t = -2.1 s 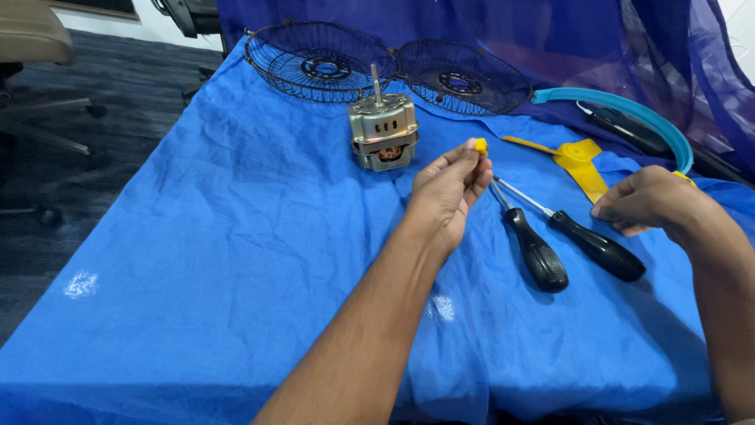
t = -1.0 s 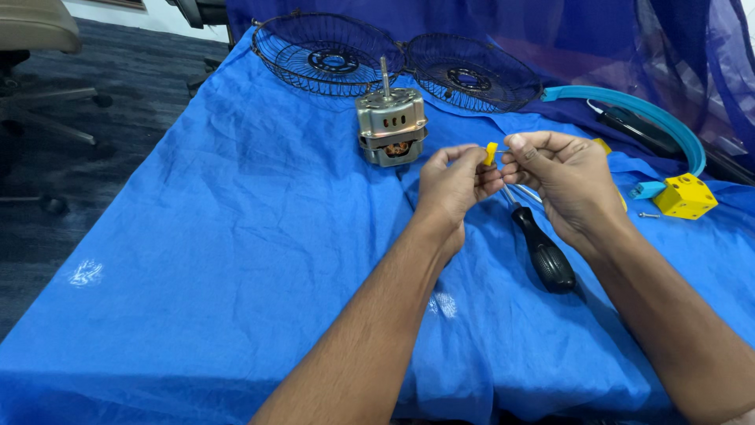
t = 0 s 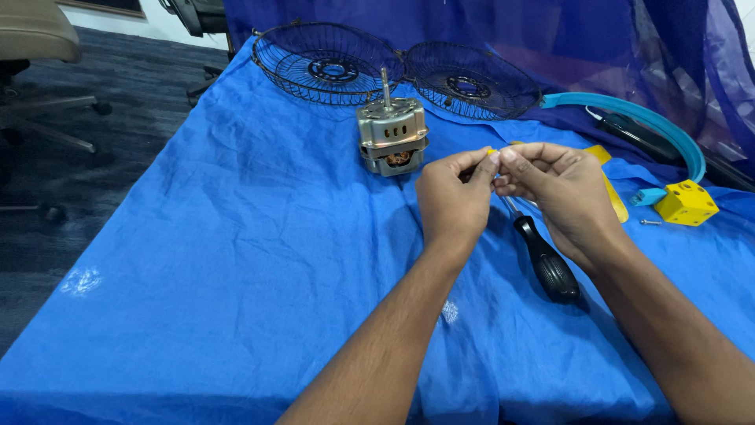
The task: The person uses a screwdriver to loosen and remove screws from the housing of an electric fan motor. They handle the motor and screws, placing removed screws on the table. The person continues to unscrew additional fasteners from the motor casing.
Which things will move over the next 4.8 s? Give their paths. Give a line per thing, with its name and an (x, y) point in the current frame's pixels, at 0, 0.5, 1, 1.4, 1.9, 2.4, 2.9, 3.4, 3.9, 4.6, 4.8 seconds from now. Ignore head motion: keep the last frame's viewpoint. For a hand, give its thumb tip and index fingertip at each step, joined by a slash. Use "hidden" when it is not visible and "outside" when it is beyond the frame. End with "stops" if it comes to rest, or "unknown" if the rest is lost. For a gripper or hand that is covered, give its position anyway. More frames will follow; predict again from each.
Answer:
small yellow plastic clip: (491, 153) (496, 155) (503, 149) (501, 155) (499, 162) (501, 165) (502, 169) (534, 156) (638, 197) (639, 210) (639, 210)
yellow fan blade: (596, 157) (596, 157) (596, 157) (596, 157) (596, 157) (596, 157) (596, 157) (596, 157) (596, 157) (598, 137) (580, 102)
left hand: (496, 158)/(490, 154) (507, 156)/(501, 153) (511, 153)/(508, 152) (513, 156)/(508, 159) (487, 151)/(491, 167) (484, 143)/(488, 177) (490, 157)/(486, 185) (482, 148)/(482, 180) (482, 161)/(477, 190) (469, 140)/(472, 188) (466, 132)/(474, 185)
right hand: (514, 156)/(505, 158) (539, 129)/(512, 184) (520, 145)/(511, 143) (521, 147)/(515, 153) (498, 176)/(494, 151) (504, 176)/(501, 159) (504, 181)/(500, 160) (535, 163)/(537, 154) (639, 203)/(647, 202) (621, 167)/(622, 175) (598, 133)/(592, 141)

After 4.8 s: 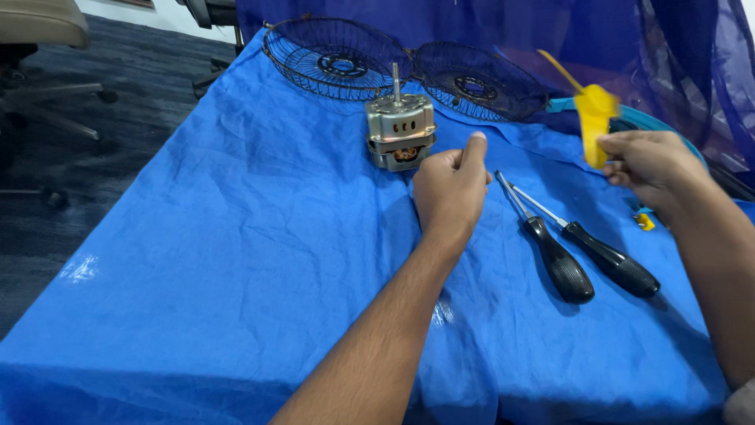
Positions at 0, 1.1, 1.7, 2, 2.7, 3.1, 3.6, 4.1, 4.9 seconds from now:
metal fan motor: (401, 132) (401, 132) (401, 132) (401, 132) (401, 132) (401, 132) (401, 132) (401, 132) (448, 134)
small yellow plastic clip: (644, 221) (640, 223) (583, 186) stops
yellow fan blade: (596, 109) (530, 106) stops
small silver screw: hidden hidden hidden hidden (675, 234) (685, 212) (607, 201) hidden hidden
black flathead screwdriver: (554, 251) (554, 251) (554, 251) (554, 251) (554, 251) (554, 251) (554, 251) (554, 251) (584, 216)
left hand: (478, 135)/(484, 188) (421, 125)/(435, 160) (418, 126)/(433, 159) (424, 127)/(438, 160) (427, 130)/(439, 160) (451, 129)/(465, 160) (444, 120)/(451, 162) (401, 112)/(352, 146) (466, 118)/(395, 122)
right hand: (606, 142)/(600, 150) (637, 222)/(652, 221) (602, 186)/(608, 184) (685, 231)/(680, 226) (680, 236)/(682, 226) (686, 212)/(695, 213) (614, 206)/(626, 204) (571, 208)/(589, 220) (573, 191)/(557, 202)

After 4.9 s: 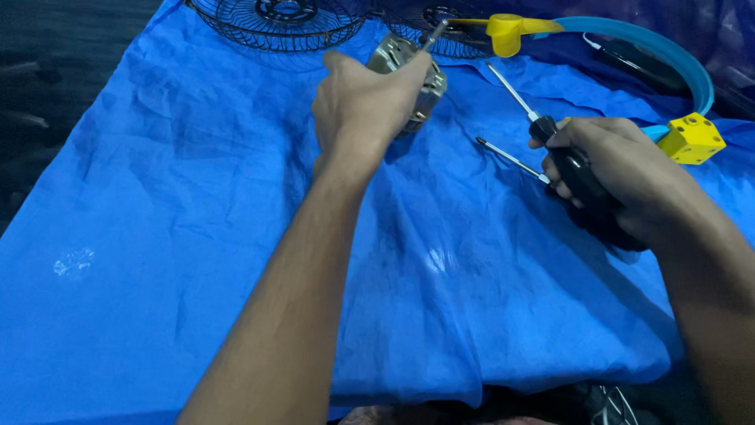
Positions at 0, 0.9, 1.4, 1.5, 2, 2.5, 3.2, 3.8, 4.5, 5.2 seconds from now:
metal fan motor: (405, 83) (383, 82) (392, 94) (396, 95) (402, 87) (399, 83) (401, 84) (402, 86) stops
black flathead screwdriver: (569, 163) (545, 167) (577, 156) (575, 158) (487, 119) stops
black Phillips screwdriver: (578, 209) (578, 209) (578, 209) (578, 209) (593, 210) (561, 155) (526, 149) (526, 151) (516, 128) (522, 124)
left hand: (424, 60)/(345, 74) (396, 83)/(315, 46) (410, 98)/(363, 45) (415, 105)/(371, 42) (414, 98)/(369, 55) (417, 82)/(375, 54) (415, 86)/(376, 49) (415, 84)/(379, 50) (419, 86)/(384, 45) (422, 94)/(388, 48)
right hand: (556, 134)/(539, 148) (525, 168)/(524, 170) (567, 166)/(582, 150) (567, 173)/(580, 158) (591, 240)/(600, 212) (566, 171)/(553, 171) (549, 134)/(512, 149) (556, 154)/(543, 188) (515, 151)/(515, 159) (513, 160)/(524, 122)

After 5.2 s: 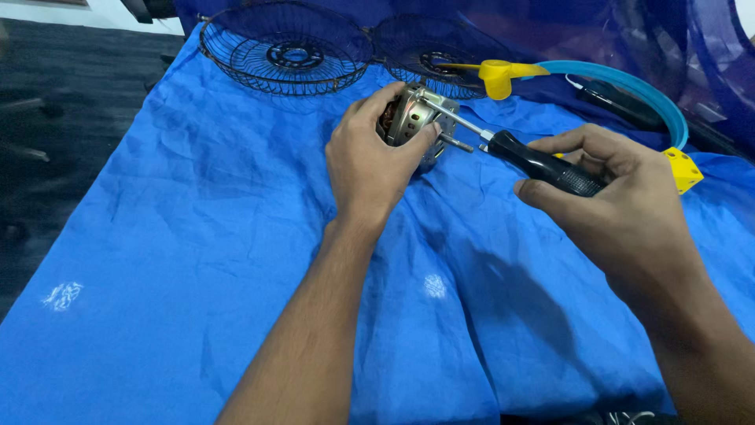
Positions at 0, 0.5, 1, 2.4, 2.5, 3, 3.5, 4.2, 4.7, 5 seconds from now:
metal fan motor: (414, 123) (412, 119) (418, 127) (430, 125) (433, 123) stops
black Phillips screwdriver: (533, 162) (533, 160) (538, 163) (549, 195) (548, 192) (556, 173) (554, 199) (558, 177) (562, 169) (559, 194)
left hand: (431, 129)/(399, 87) (429, 118)/(393, 84) (436, 128)/(404, 86) (444, 147)/(421, 85) (440, 151)/(421, 84) (457, 145)/(425, 88) (459, 130)/(426, 86) (461, 129)/(427, 88) (457, 124)/(430, 90) (449, 138)/(423, 93)
right hand: (521, 190)/(529, 155) (517, 180)/(526, 162) (523, 190)/(534, 162) (559, 177)/(535, 205) (549, 181)/(532, 215) (578, 185)/(557, 174) (574, 191)/(544, 201) (555, 188)/(561, 165) (567, 189)/(573, 165) (581, 176)/(554, 187)

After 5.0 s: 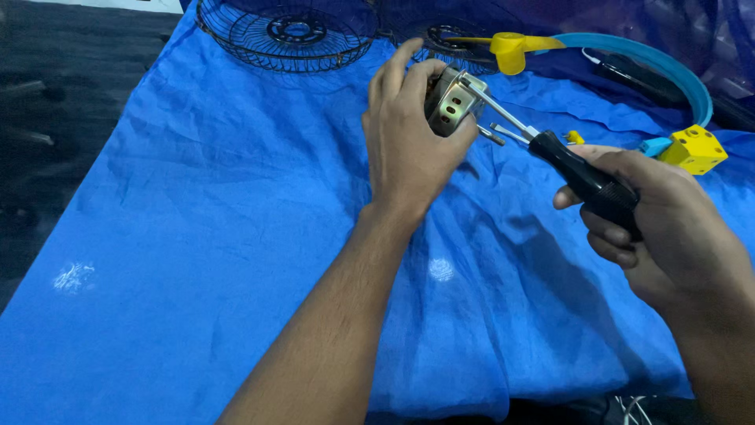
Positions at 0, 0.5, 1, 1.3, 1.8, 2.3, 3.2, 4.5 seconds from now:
left hand: (465, 117)/(439, 68) (465, 117)/(461, 55) (466, 132)/(463, 117) (458, 113)/(456, 115) (450, 109)/(458, 114) (447, 105)/(451, 131) (466, 113)/(441, 140) (464, 118)/(442, 127)
right hand: (604, 155)/(574, 167) (592, 158)/(567, 176) (608, 159)/(585, 167) (586, 168)/(577, 172) (619, 150)/(593, 158) (632, 137)/(610, 157) (634, 162)/(614, 163) (635, 157)/(615, 158)

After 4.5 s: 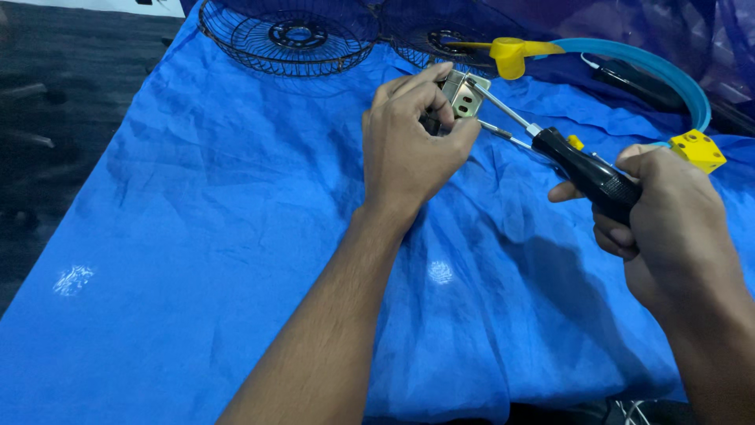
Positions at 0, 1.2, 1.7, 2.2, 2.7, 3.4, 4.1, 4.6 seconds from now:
metal fan motor: (458, 100) (458, 106) (457, 100) (455, 107) (452, 104) (445, 106) (440, 107) (440, 102)
black Phillips screwdriver: (579, 168) (579, 170) (578, 173) (577, 176) (579, 174) (574, 182) (584, 159) (583, 155)
left hand: (463, 119)/(441, 128) (432, 97)/(441, 126) (468, 105)/(439, 124) (468, 138)/(441, 59) (471, 125)/(440, 72) (465, 121)/(437, 72) (461, 124)/(433, 74) (464, 119)/(428, 72)
right hand: (633, 158)/(614, 159) (636, 147)/(598, 148) (628, 142)/(589, 162) (599, 167)/(570, 183) (611, 144)/(588, 178) (589, 153)/(568, 175) (582, 174)/(597, 143) (579, 179)/(596, 150)

